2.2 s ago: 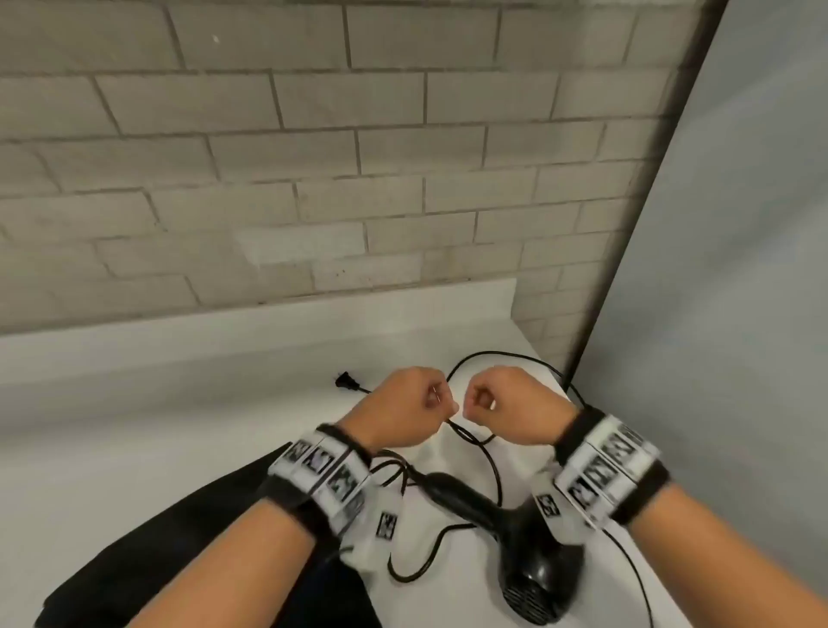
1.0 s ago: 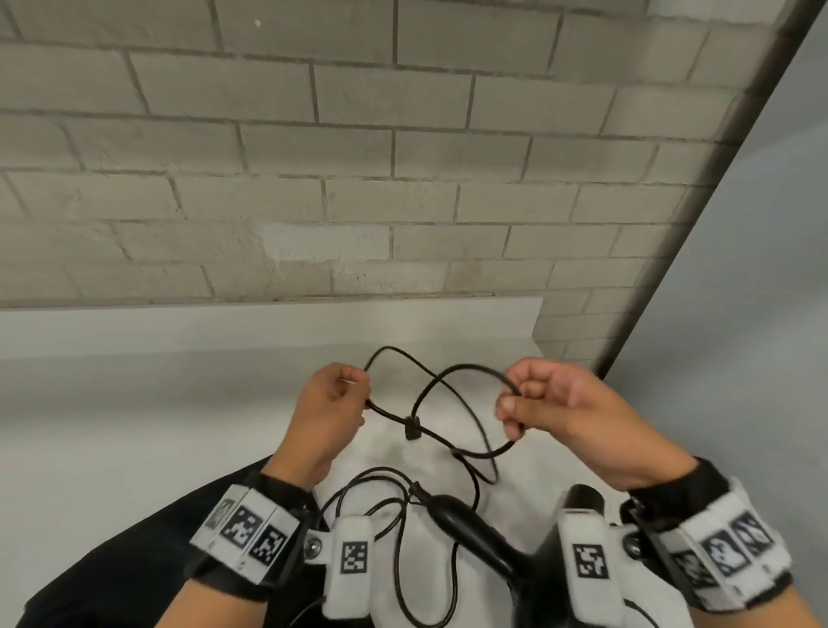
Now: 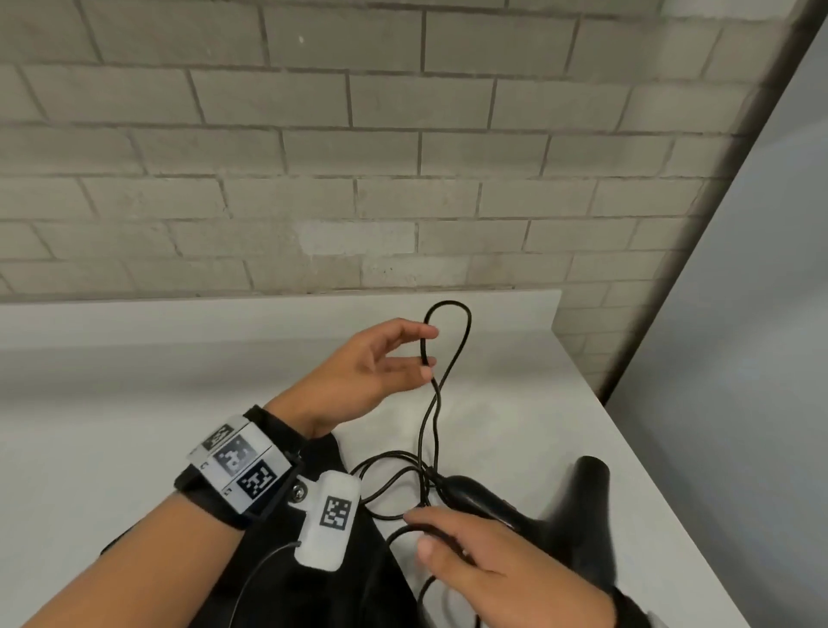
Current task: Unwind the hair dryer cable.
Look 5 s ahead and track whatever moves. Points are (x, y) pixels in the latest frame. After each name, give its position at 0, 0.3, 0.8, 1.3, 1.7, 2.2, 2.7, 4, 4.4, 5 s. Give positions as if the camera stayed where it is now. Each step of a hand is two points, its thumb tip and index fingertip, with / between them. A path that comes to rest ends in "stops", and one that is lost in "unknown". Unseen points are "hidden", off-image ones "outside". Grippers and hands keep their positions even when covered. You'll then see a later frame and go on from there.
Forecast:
black hair dryer: (569, 537) (569, 537) (553, 537) (491, 504) (394, 510) (384, 552) (356, 530) (362, 521) (381, 525) (392, 525)
black hair dryer cable: (424, 460) (417, 467) (417, 467) (417, 467) (438, 400) (387, 382) (434, 405) (420, 438) (417, 450) (434, 404)
left hand: (431, 375)/(438, 337) (428, 447)/(432, 411) (344, 535)/(347, 525) (422, 368)/(416, 397) (406, 377)/(417, 373) (407, 455)/(402, 467) (330, 416)/(334, 443) (301, 367)/(333, 352) (355, 377)/(391, 368) (376, 395)/(426, 390)
right hand: (412, 529)/(393, 506) (466, 536)/(462, 484) outside/(529, 536) (456, 586)/(476, 471) (447, 627)/(422, 555) (400, 427)/(406, 370) (492, 423)/(510, 426) (504, 493)/(495, 496) (498, 460)/(472, 456) (456, 353)/(436, 355)

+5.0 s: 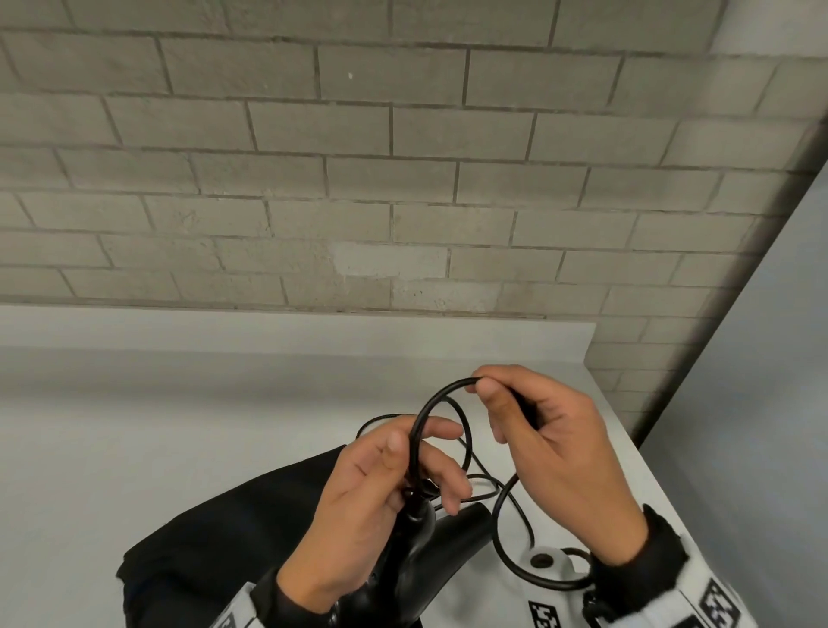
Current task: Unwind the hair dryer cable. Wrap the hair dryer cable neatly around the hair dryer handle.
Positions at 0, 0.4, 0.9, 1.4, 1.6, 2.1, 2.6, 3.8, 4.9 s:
black hair dryer: (411, 567) (412, 569) (402, 569) (385, 561) (387, 559) (389, 563) (400, 569) (423, 569) (394, 564)
black hair dryer cable: (463, 447) (456, 448) (450, 437) (429, 451) (441, 449) (430, 453) (442, 454) (446, 445) (408, 427)
left hand: (402, 428)/(453, 425) (411, 429)/(447, 435) (402, 435)/(423, 436) (372, 423)/(392, 409) (379, 430)/(403, 402) (390, 424)/(414, 419) (407, 435)/(431, 425) (437, 462)/(468, 457) (362, 425)/(387, 403)
right hand: (487, 391)/(465, 390) (464, 397)/(440, 401) (438, 449)/(435, 425) (483, 572)/(474, 577) (521, 562)/(507, 570) (497, 574)/(483, 578) (492, 572)/(477, 571) (471, 439)/(440, 408) (541, 536)/(540, 528)

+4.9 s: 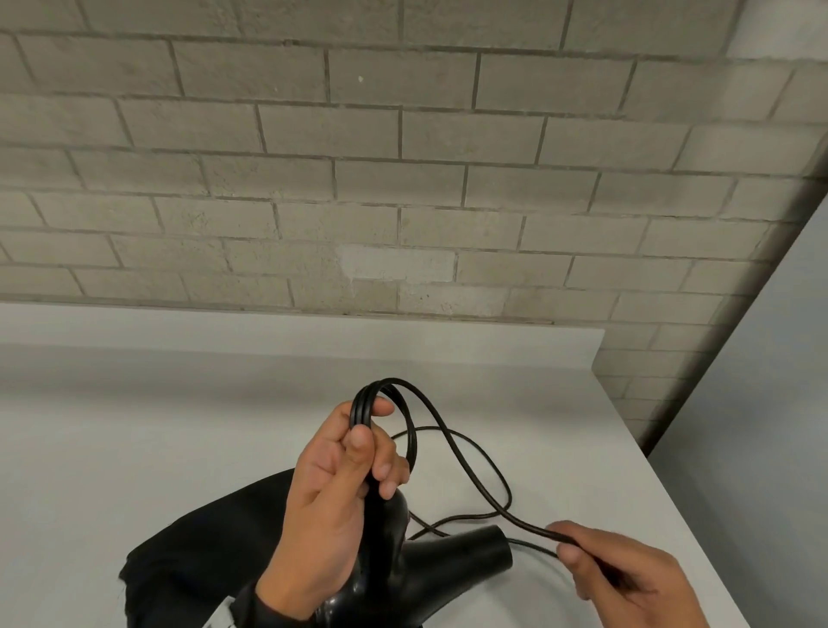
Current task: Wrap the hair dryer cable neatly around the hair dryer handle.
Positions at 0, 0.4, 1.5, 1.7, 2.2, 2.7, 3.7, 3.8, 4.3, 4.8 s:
black hair dryer: (399, 576) (406, 580) (415, 593) (413, 592) (412, 598) (410, 605) (408, 610) (410, 613) (408, 620) (406, 619)
black hair dryer cable: (414, 434) (427, 436) (440, 448) (437, 448) (438, 455) (457, 466) (467, 469) (468, 471) (492, 493) (482, 480)
left hand: (368, 431)/(393, 409) (405, 440)/(422, 416) (426, 458)/(460, 445) (418, 455)/(457, 445) (425, 473)/(450, 470) (434, 480)/(455, 496) (434, 472)/(467, 486) (435, 471)/(470, 490) (458, 491)/(469, 515) (446, 483)/(455, 509)
right hand: (549, 549)/(548, 540) (521, 564)/(490, 553) (463, 453)/(439, 448) (463, 444)/(441, 440) (466, 439)/(452, 420) (477, 460)/(446, 452) (487, 491)/(463, 462) (502, 494)/(477, 455) (537, 462)/(526, 444) (469, 523)/(456, 491)

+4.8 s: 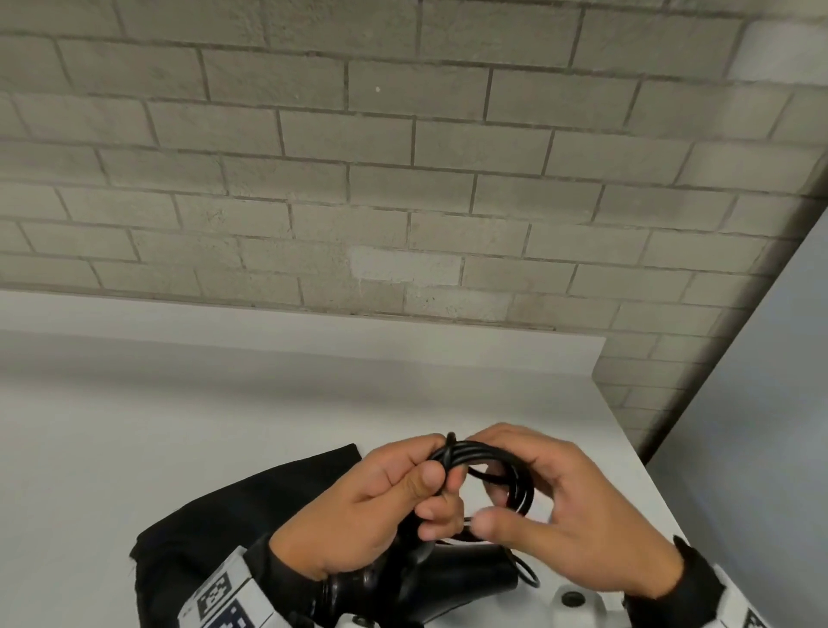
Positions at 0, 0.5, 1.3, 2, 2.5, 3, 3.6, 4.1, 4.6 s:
black hair dryer: (411, 585) (429, 571) (432, 569) (429, 556) (426, 545) (423, 545) (422, 559) (400, 497) (373, 498)
black hair dryer cable: (485, 464) (495, 456) (478, 451) (474, 437) (465, 421) (478, 434) (477, 429) (441, 371) (437, 391)
left hand: (451, 464)/(459, 490) (465, 456)/(466, 490) (465, 431)/(470, 457) (470, 448)/(469, 444) (459, 423)/(458, 432) (472, 442)/(463, 425) (465, 425)/(459, 427) (424, 341)/(422, 352) (425, 360)/(418, 375)
right hand: (472, 501)/(460, 474) (489, 471)/(489, 488) (477, 493)/(505, 455) (492, 410)/(517, 466) (460, 473)/(445, 454) (609, 485)/(529, 457) (434, 514)/(433, 466) (621, 490)/(588, 465) (630, 494)/(654, 485)

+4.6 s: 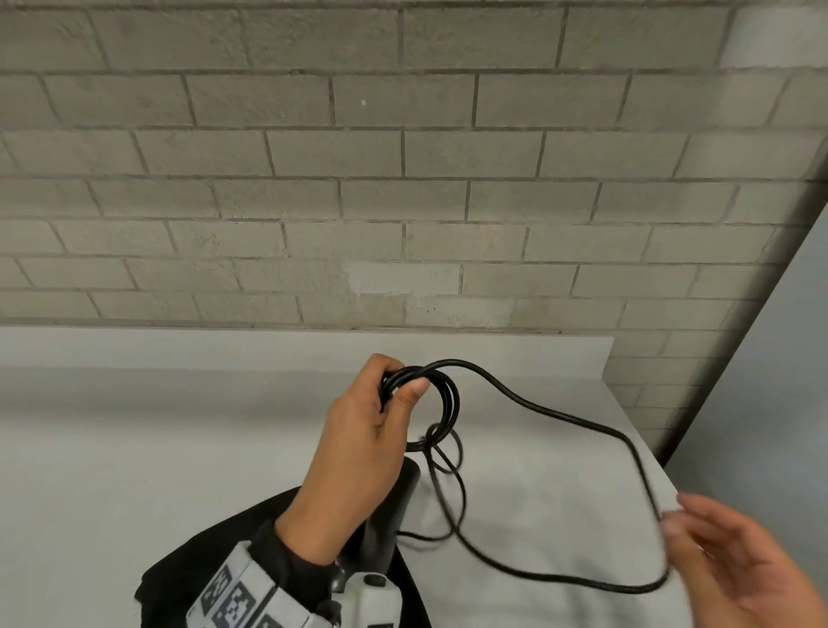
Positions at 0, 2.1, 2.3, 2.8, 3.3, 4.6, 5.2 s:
black hair dryer: (378, 533) (376, 568) (364, 565) (366, 552) (363, 549) (361, 557) (365, 576)
black hair dryer cable: (440, 412) (419, 431) (411, 428) (409, 427) (400, 433) (413, 432) (420, 434)
left hand: (424, 381)/(418, 397) (402, 395)/(399, 415) (390, 390)/(388, 408) (376, 384)/(376, 402) (374, 385)/(375, 400) (404, 403)/(401, 418) (423, 422)/(414, 430)
right hand: (652, 510)/(677, 501) (396, 541)/(410, 502) (383, 523)/(389, 518) unknown

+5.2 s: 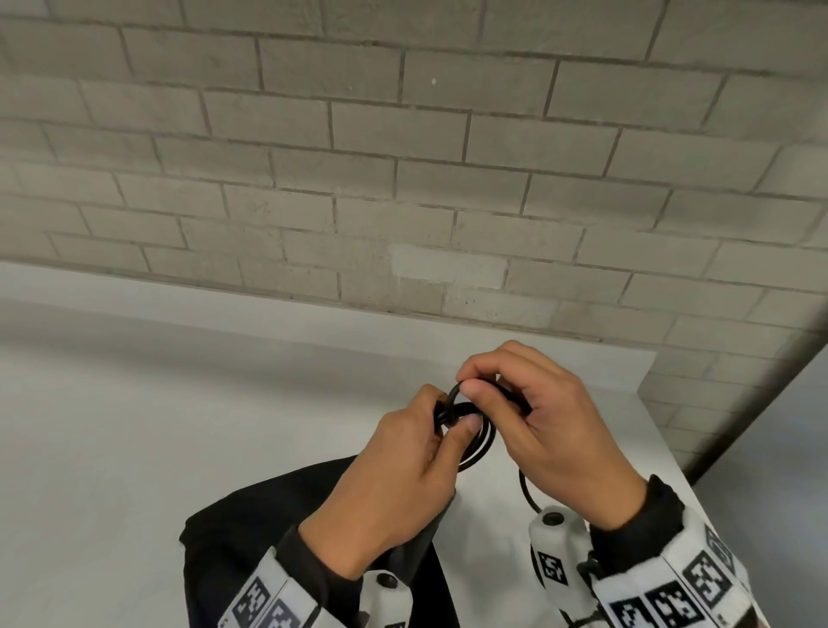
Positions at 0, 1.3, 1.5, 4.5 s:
black hair dryer: (408, 559) (426, 541) (426, 540) (419, 535)
black hair dryer cable: (472, 427) (471, 435) (473, 435) (456, 433)
left hand: (477, 416)/(464, 423) (457, 421)/(470, 405) (457, 418)/(462, 434) (433, 390)/(441, 396)
right hand: (467, 384)/(459, 386) (470, 434)/(460, 440) (470, 435)/(455, 443) (672, 583)/(676, 626)

